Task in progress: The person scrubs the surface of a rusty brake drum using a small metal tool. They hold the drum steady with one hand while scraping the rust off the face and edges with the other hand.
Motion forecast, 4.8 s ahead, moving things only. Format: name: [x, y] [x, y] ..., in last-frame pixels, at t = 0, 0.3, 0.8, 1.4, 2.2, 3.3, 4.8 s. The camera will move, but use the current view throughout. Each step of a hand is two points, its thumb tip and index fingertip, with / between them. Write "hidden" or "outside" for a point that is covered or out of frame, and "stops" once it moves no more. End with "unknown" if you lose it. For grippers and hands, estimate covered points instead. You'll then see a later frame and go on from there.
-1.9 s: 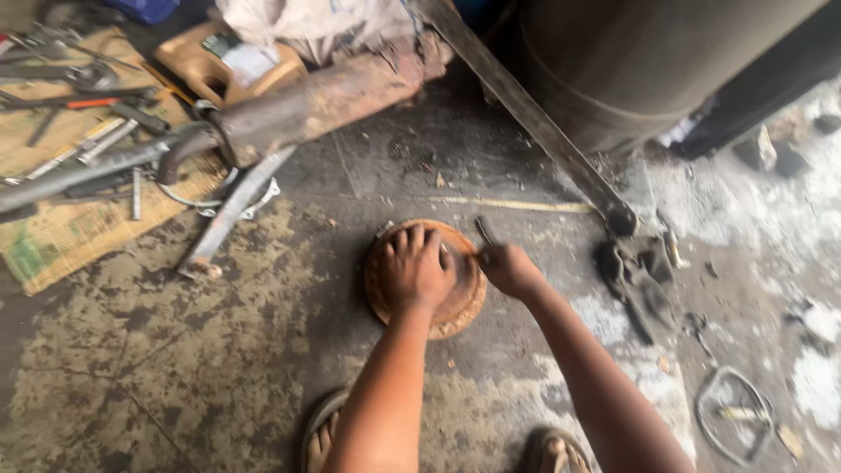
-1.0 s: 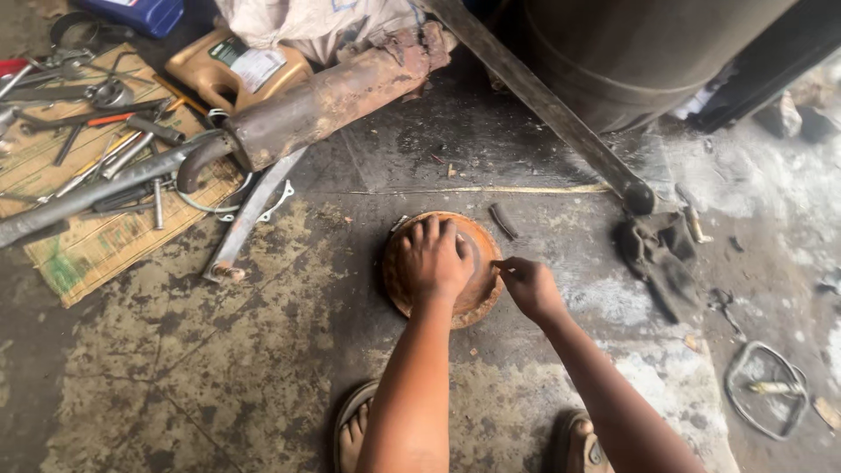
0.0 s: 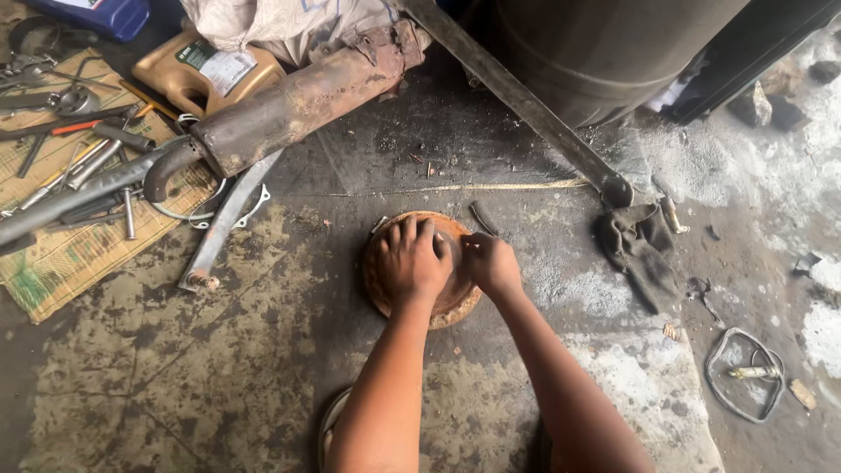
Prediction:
small metal scraping tool: [467, 242] [470, 246] [471, 267] [468, 257] [464, 246] [469, 264] [476, 242]
right hand: [474, 257]/[473, 251] [475, 263]/[475, 256] [475, 262]/[471, 256] [476, 262]/[473, 254] [465, 258]/[464, 254] [466, 260]/[463, 252] [475, 245]/[469, 233]

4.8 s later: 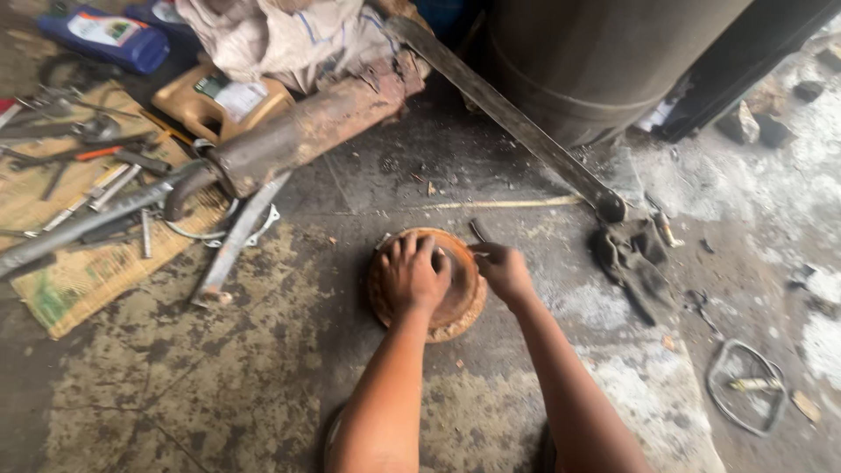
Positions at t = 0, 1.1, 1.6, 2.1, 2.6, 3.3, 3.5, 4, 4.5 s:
small metal scraping tool: [478, 254] [493, 245] [504, 243] [531, 247] [527, 253] [484, 286] [485, 287] [488, 275] [481, 270]
left hand: [443, 255]/[432, 239] [438, 256]/[428, 237] [437, 255]/[431, 237] [437, 255]/[431, 236] [438, 255]/[431, 236] [438, 269]/[431, 236] [428, 268]/[421, 236] [429, 271]/[411, 245] [425, 266]/[413, 243]
right hand: [478, 256]/[472, 245] [498, 258]/[489, 238] [505, 252]/[496, 236] [531, 246]/[522, 251] [528, 253]/[519, 256] [486, 288]/[484, 284] [485, 292]/[485, 290] [499, 280]/[491, 268] [485, 278]/[481, 275]

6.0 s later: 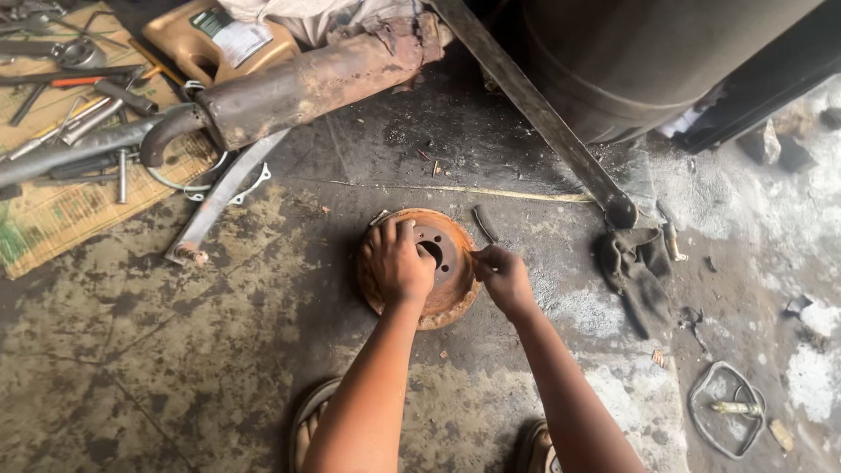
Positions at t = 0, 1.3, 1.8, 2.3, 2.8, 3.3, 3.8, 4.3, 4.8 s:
right hand: [479, 270]/[476, 266] [484, 264]/[487, 266] [484, 256]/[485, 258] [486, 265]/[488, 265] [487, 266]/[480, 258] [485, 264]/[478, 256] [480, 255]/[480, 252] [479, 260]/[479, 256] [470, 252]/[474, 252]

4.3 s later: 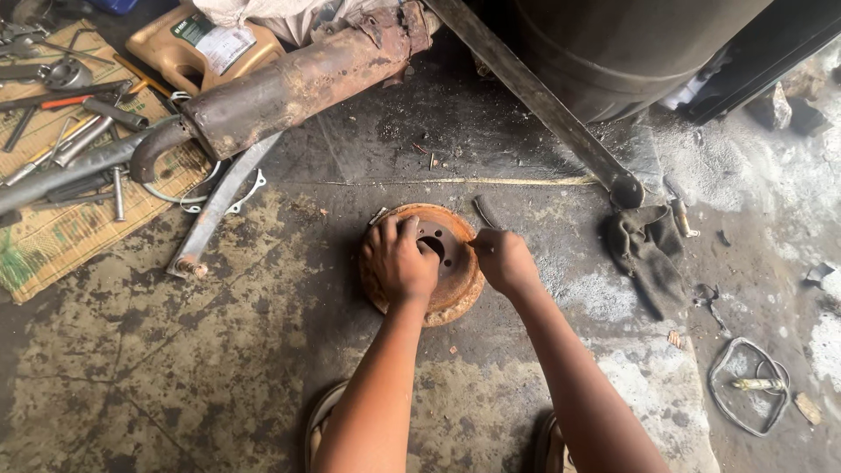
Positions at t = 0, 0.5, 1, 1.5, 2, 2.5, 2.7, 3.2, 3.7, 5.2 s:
rusty brake drum: [422, 263] [415, 259] [420, 269] [423, 274] [418, 276] [407, 282] [411, 280] [406, 281] [408, 286] [407, 279]
small metal scraping tool: [470, 243] [463, 236] [520, 252] [478, 261] [472, 256] [471, 274] [470, 271] [464, 266] [465, 294] [460, 286]
left hand: [418, 248]/[414, 220] [419, 246]/[410, 220] [416, 229]/[411, 210] [411, 247]/[407, 211] [412, 236]/[408, 207] [415, 227]/[420, 194] [414, 230]/[417, 202] [418, 233]/[420, 200] [420, 229]/[420, 197] [417, 225]/[417, 199]
right hand: [476, 251]/[476, 248] [465, 244]/[471, 243] [520, 259]/[513, 252] [481, 263]/[477, 258] [483, 265]/[479, 263] [467, 276]/[470, 275] [469, 275]/[466, 272] [470, 278]/[468, 274] [470, 287]/[466, 284] [467, 293]/[459, 284]

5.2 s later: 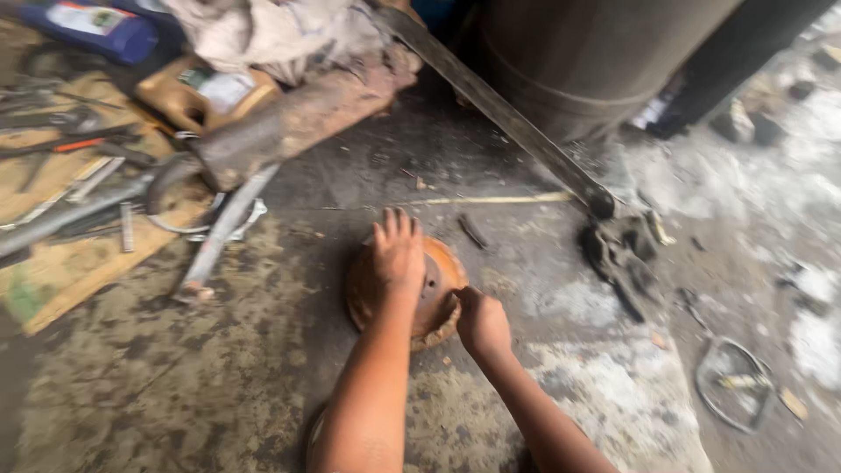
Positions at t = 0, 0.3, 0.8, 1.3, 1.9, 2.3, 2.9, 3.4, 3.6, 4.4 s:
right hand: [462, 299]/[455, 292] [460, 308]/[452, 287] [468, 309]/[466, 313] [466, 305]/[470, 320] [459, 299]/[466, 307] [455, 292]/[466, 299] [466, 301]/[470, 310] [451, 304]/[462, 308] [457, 297]/[462, 304] [456, 302]/[464, 314]

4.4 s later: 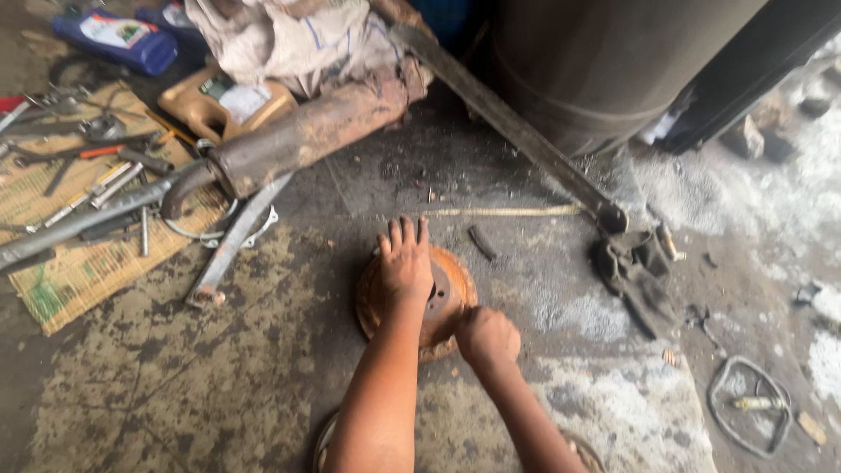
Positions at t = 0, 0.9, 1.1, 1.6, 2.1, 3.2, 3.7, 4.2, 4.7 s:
small metal scraping tool: hidden [460, 315] [470, 307] [493, 287] [455, 286] [449, 294] [456, 292] [448, 279] [458, 289]
left hand: [419, 255]/[418, 216] [458, 319]/[431, 300] [441, 329]/[431, 298] [451, 323]/[419, 289] [452, 321]/[422, 287] [444, 327]/[417, 287] [439, 335]/[418, 289] [449, 330]/[418, 291] [454, 328]/[418, 289]
right hand: [466, 312]/[473, 324] [470, 310]/[479, 316] [495, 296]/[498, 284] [489, 290]/[488, 279] [459, 294]/[461, 290] [454, 293]/[453, 287] [457, 294]/[457, 291] [455, 289]/[452, 281] [451, 292]/[456, 288]

